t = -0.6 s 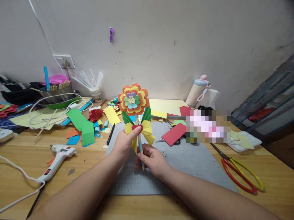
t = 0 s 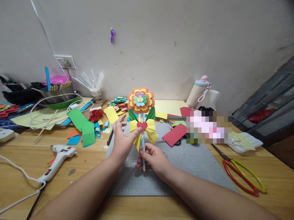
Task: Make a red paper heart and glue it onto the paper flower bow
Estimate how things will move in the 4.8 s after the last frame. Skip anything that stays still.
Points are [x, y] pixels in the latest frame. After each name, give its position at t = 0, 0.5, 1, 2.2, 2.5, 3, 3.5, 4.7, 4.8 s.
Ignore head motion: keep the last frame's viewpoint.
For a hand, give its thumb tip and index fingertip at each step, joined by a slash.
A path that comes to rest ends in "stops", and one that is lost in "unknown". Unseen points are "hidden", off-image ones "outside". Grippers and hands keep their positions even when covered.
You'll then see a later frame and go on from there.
left hand: [140, 127]/[129, 116] [141, 131]/[139, 124] [142, 131]/[139, 124] [140, 132]/[141, 133] [140, 131]/[140, 133] [140, 131]/[140, 132] [139, 132]/[139, 133] [141, 125]/[136, 121] [144, 128]/[140, 128]

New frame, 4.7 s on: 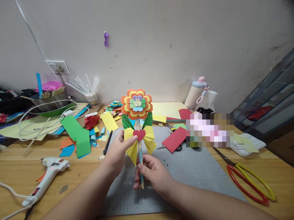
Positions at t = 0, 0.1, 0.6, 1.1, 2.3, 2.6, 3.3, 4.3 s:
paper flower with yellow bow and red heart: [139, 131] [137, 132] [136, 133] [135, 132] [135, 134] stops
left hand: [139, 134]/[133, 129] [141, 137]/[138, 137] [140, 137]/[138, 141] [139, 135]/[139, 136] [130, 133]/[131, 132] [129, 135]/[131, 135] stops

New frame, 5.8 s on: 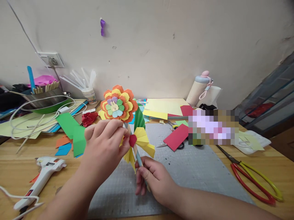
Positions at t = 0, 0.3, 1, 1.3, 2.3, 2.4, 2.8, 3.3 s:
paper flower with yellow bow and red heart: [131, 136] [132, 135] [133, 132] [142, 128] [137, 133] [136, 134] stops
left hand: [126, 134]/[125, 136] [126, 133]/[126, 135] [121, 129]/[122, 130] [125, 131]/[127, 132] [131, 133]/[132, 132] [130, 134]/[131, 133] [127, 134]/[128, 135] [127, 135]/[127, 136]
right hand: [138, 166]/[137, 173] [139, 165]/[137, 171] [140, 160]/[138, 168] [145, 154]/[143, 161] [141, 162]/[140, 172] stops

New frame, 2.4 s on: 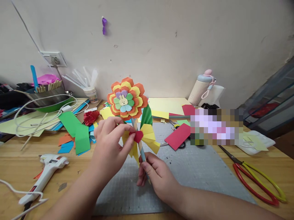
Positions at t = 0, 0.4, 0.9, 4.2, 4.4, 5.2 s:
paper flower with yellow bow and red heart: [137, 133] [135, 134] [135, 134] [144, 127] [143, 126] [139, 130]
right hand: [142, 160]/[140, 168] [141, 161]/[141, 167] [141, 161]/[141, 169] [144, 150]/[144, 159] [143, 151]/[144, 160] [141, 158]/[142, 168]

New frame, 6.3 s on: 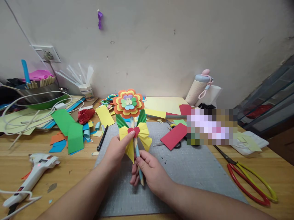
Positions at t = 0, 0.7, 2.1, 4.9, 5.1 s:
left hand: [136, 131]/[134, 138] [136, 131]/[134, 137] [129, 126]/[121, 123] [142, 136]/[140, 136] [138, 132]/[137, 133]
right hand: [135, 156]/[135, 164] [134, 155]/[133, 163] [141, 149]/[140, 149] unknown

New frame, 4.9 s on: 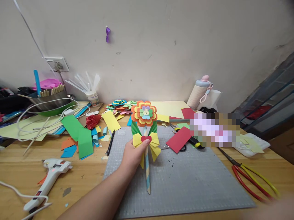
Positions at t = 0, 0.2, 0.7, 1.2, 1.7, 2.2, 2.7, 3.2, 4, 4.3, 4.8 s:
paper flower with yellow bow and red heart: [146, 136] [142, 134] [145, 135] [148, 132] [148, 129] [151, 130] [150, 130] [150, 129] [152, 126] [150, 127] [142, 134]
left hand: [151, 140]/[148, 140] [148, 137]/[145, 138] [146, 134]/[147, 141] [139, 133]/[136, 135] [139, 131]/[138, 131] [140, 131]/[136, 131] [136, 129]/[134, 130] [137, 129]/[135, 132] [148, 140]/[144, 143] [149, 141]/[146, 147] [145, 139]/[143, 135]

